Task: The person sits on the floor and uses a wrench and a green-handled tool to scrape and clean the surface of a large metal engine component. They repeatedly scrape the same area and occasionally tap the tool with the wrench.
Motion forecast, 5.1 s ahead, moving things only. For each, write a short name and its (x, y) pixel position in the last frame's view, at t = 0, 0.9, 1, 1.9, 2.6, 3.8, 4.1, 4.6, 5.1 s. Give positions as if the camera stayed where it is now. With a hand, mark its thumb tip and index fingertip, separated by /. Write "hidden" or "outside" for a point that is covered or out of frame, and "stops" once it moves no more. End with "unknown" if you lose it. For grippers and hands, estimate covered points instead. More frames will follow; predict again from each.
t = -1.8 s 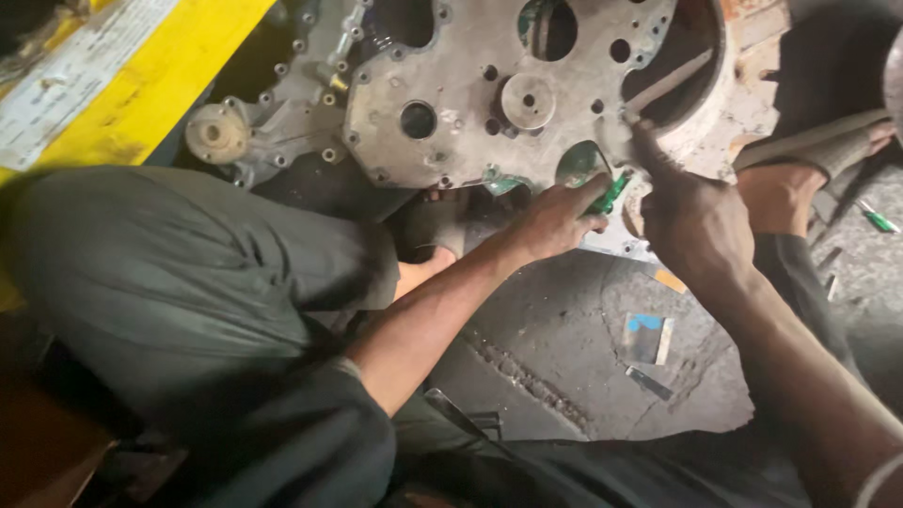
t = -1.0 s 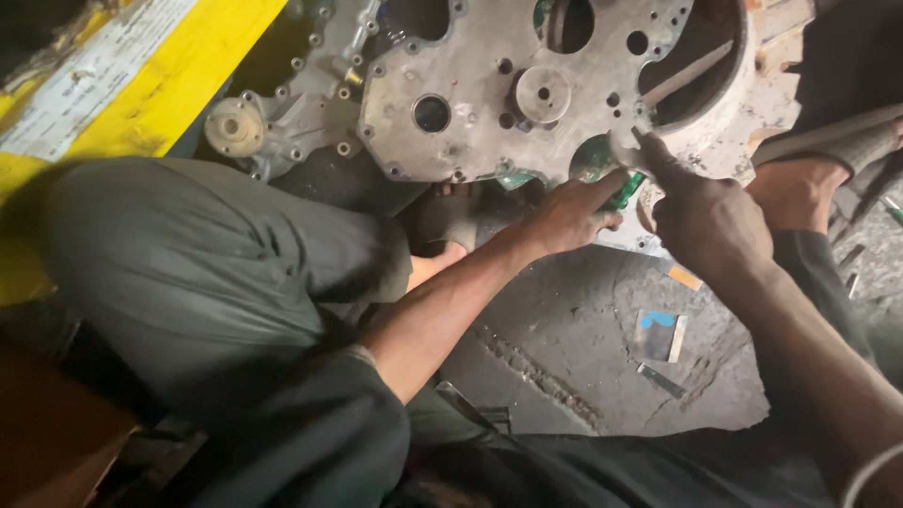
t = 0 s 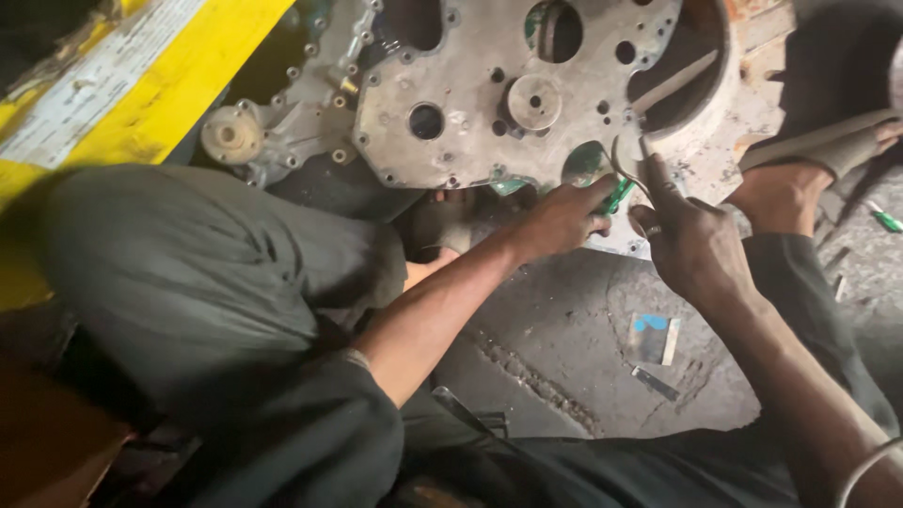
large open-ended steel wrench: (646, 186) (677, 166) (649, 177) (648, 179) (667, 162) (647, 182) (664, 167) (652, 165) (644, 176)
right hand: (651, 215)/(658, 152) (668, 201)/(663, 148) (658, 202)/(655, 157) (657, 202)/(656, 158) (665, 182)/(670, 134) (661, 203)/(657, 160) (663, 198)/(664, 154) (659, 201)/(650, 150) (659, 200)/(651, 150)

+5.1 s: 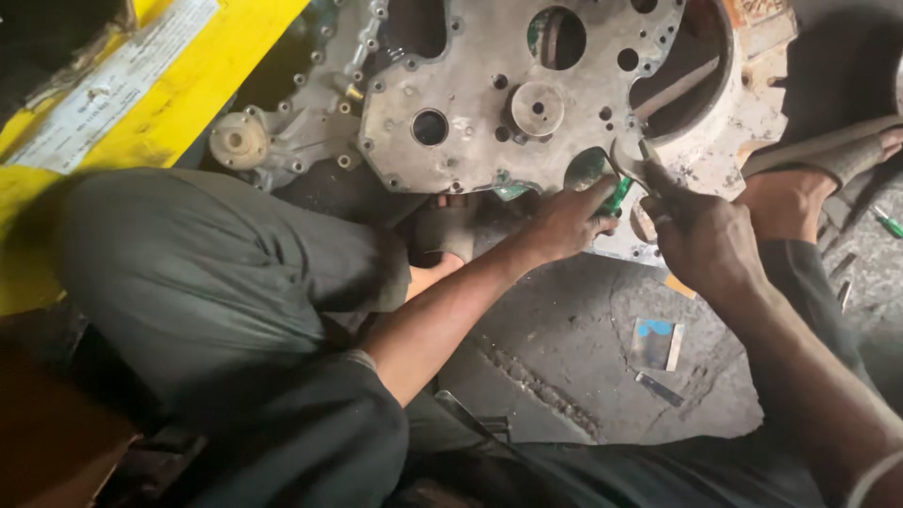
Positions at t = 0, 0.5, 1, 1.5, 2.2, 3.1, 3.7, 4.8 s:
large open-ended steel wrench: (648, 182) (645, 183) (646, 177) (660, 173) (673, 168) (667, 171) (650, 190) (651, 191)
left hand: (624, 221)/(624, 173) (624, 228)/(630, 181) (626, 228)/(629, 188) (625, 229)/(628, 183) (626, 233)/(634, 187) (624, 235)/(629, 193) (623, 235)/(630, 190) (625, 232)/(630, 184)

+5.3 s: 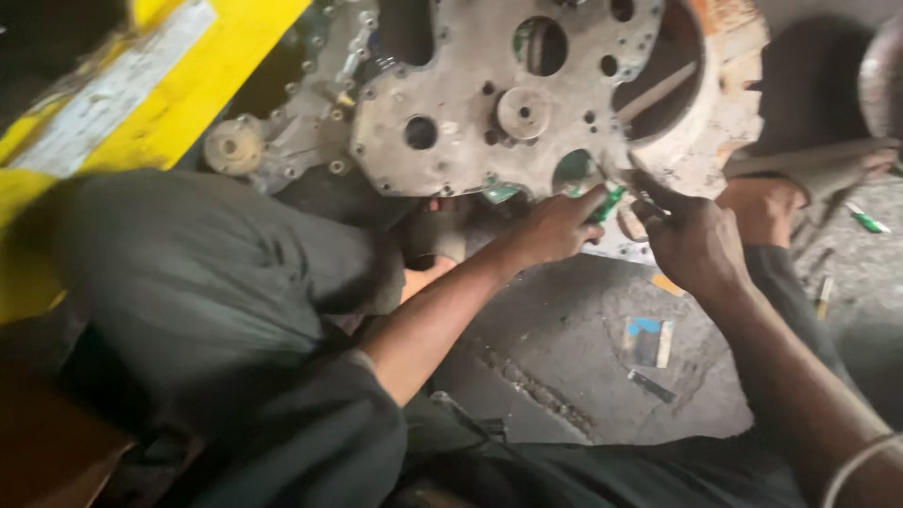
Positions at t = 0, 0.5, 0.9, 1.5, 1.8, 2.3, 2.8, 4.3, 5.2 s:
large open-ended steel wrench: (635, 190) (644, 182) (640, 189) (670, 168) (688, 160) (693, 150) (677, 158) (632, 182) (658, 168)
right hand: (645, 201)/(646, 168) (649, 196)/(656, 164) (655, 195)/(657, 164) (661, 188)/(666, 150) (665, 198)/(672, 157) (666, 193)/(680, 152) (656, 201)/(667, 166) (634, 211)/(632, 165) (645, 198)/(647, 164)

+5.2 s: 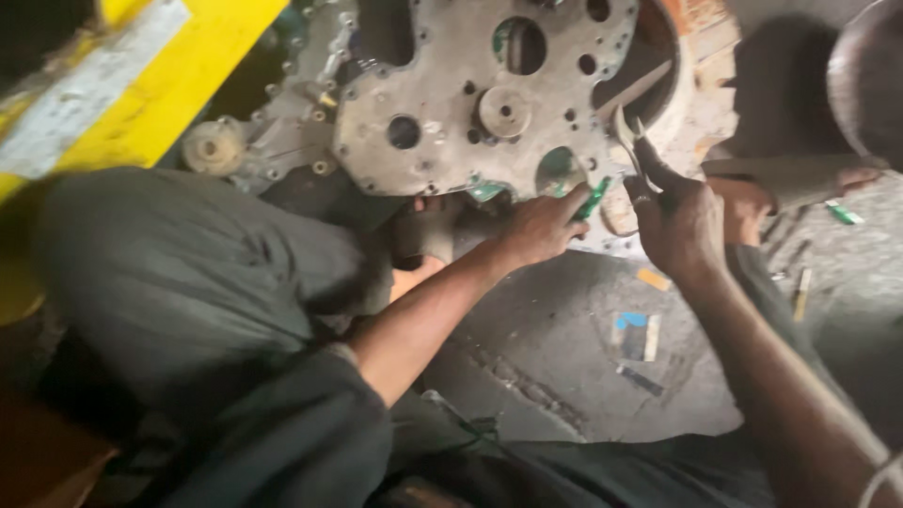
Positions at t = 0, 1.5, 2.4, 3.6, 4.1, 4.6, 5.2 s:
large open-ended steel wrench: (639, 165) (649, 323) (724, 317) outside (634, 307) (787, 236) (783, 250)
slim green-handled screwdriver: (591, 200) (631, 344) (678, 334) outside (654, 284) stops
green screwdriver with metal cap: (842, 212) (842, 212) (842, 212) (842, 212) (842, 212) (842, 212) (758, 250)
left hand: (596, 228)/(595, 189) (577, 356)/(579, 340) (539, 354)/(554, 324) (576, 313)/(590, 285) (476, 281)/(489, 258) unknown
right hand: (627, 195)/(628, 162) (618, 326)/(608, 324) (710, 306)/(684, 302) outside (626, 308)/(642, 307) (784, 254)/(809, 223) (762, 263)/(760, 259)

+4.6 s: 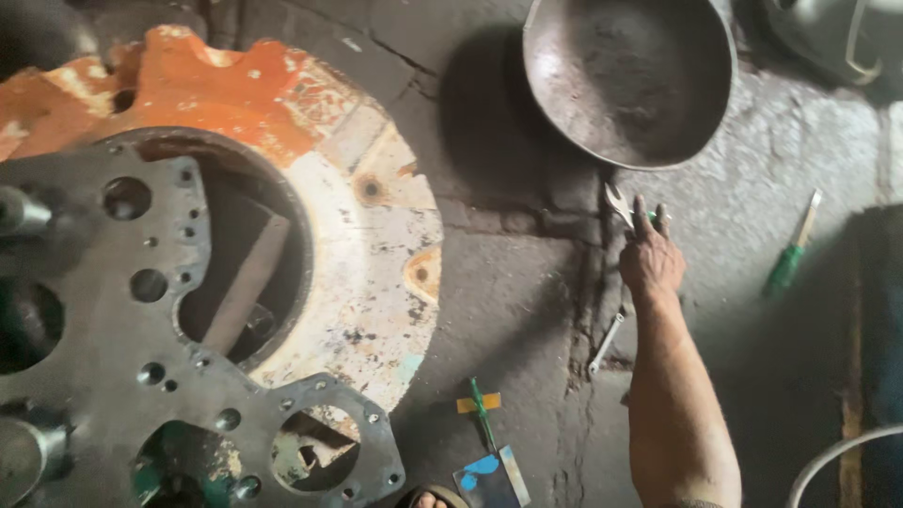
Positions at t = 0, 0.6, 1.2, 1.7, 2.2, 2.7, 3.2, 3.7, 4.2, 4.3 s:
large open-ended steel wrench: (631, 222) (628, 249) (446, 447) (510, 452) (497, 452) (523, 427) (491, 402) (496, 400) (480, 425) (437, 436)
green screwdriver with metal cap: (653, 217) (588, 288) outside outside outside outside outside outside outside outside
right hand: (637, 241)/(643, 200) (616, 272)/(613, 266) (424, 492)/(411, 472) (480, 469)/(457, 469) (461, 466)/(448, 456) (504, 463)/(503, 377) (497, 453)/(470, 381) (521, 494)/(465, 396) (470, 464)/(449, 386) (459, 464)/(436, 390)

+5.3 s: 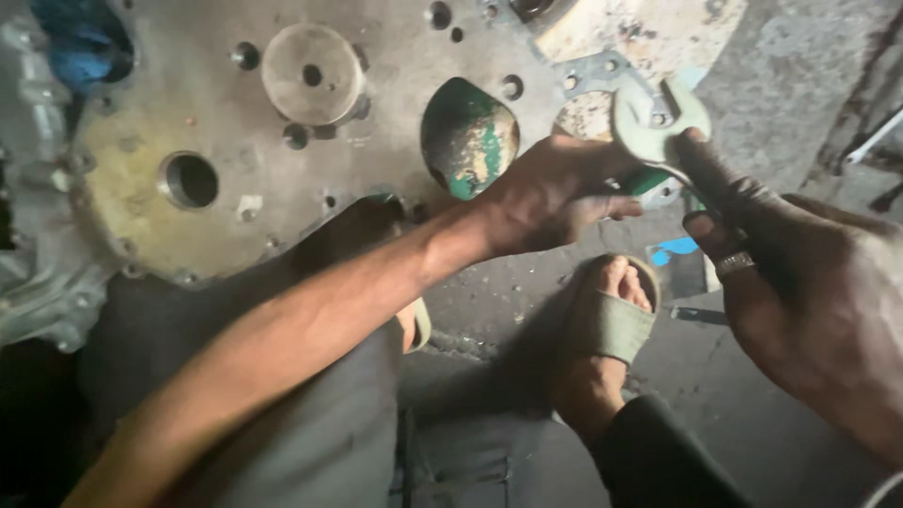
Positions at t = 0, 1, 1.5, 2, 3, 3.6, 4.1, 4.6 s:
large open-ended steel wrench: (698, 190) (728, 178) (740, 177) (735, 178) (727, 190) (713, 195) (739, 190) (748, 199)
green screwdriver with metal cap: (643, 181) (650, 185) (650, 186) (649, 185) (648, 186) (640, 191) (641, 192) (625, 178)
left hand: (641, 209)/(675, 156) (639, 217)/(676, 159) (639, 215)/(673, 165) (636, 217)/(668, 168) (633, 211)/(666, 168) (643, 218)/(676, 172) (637, 221)/(673, 173) (627, 206)/(653, 163)
right hand: (739, 241)/(707, 154) (741, 241)/(726, 151) (729, 242)/(725, 151) (730, 247)/(714, 156) (726, 254)/(726, 160) (715, 242)/(722, 152) (708, 220)/(718, 129) (717, 245)/(754, 161)

